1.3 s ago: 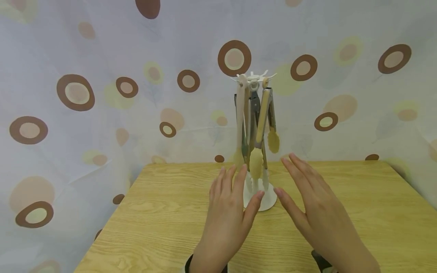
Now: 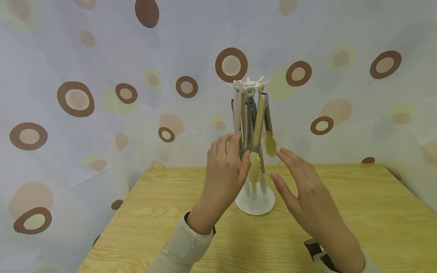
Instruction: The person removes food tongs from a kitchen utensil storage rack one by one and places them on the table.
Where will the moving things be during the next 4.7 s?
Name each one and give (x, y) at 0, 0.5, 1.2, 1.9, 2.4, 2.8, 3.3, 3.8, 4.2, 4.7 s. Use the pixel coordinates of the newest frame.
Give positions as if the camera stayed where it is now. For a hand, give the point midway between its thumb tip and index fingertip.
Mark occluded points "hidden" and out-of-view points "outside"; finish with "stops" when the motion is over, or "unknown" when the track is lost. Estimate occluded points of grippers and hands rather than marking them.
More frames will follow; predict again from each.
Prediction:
left hand: (249, 143) (246, 121) (244, 90) (250, 81) (253, 87) stops

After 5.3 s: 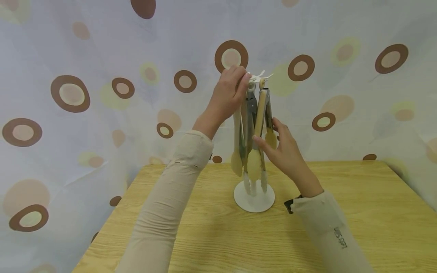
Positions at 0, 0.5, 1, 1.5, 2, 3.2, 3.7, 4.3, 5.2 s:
yellow-tipped tongs: (262, 127) (262, 126) (263, 126) (265, 127) (267, 127) hidden (274, 124) (284, 123) (313, 124)

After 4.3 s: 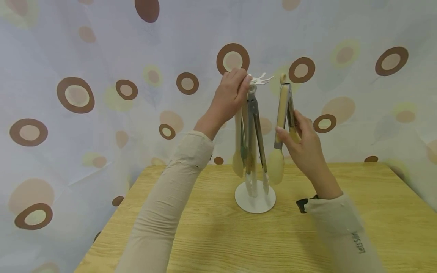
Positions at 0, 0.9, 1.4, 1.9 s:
yellow-tipped tongs: (284, 124) (313, 125) (330, 133) (338, 140)
right hand: (288, 119) (314, 124) (332, 130) (340, 141)

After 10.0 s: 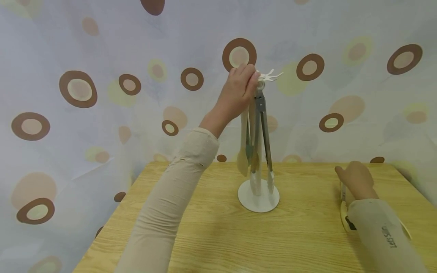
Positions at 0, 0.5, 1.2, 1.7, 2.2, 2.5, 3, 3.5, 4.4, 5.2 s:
right hand: (341, 172) (328, 149) (303, 138) (284, 133) (269, 133) (265, 134) stops

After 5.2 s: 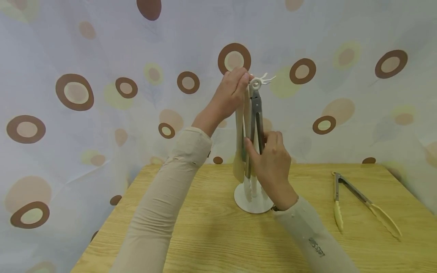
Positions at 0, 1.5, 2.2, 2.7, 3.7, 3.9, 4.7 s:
white-tipped steel tongs: (256, 139) (277, 140) (288, 145) (292, 152) (296, 165) (297, 169) (302, 179)
right hand: (258, 139) (278, 142) (289, 144) (293, 147) (297, 157) (297, 159) (299, 169)

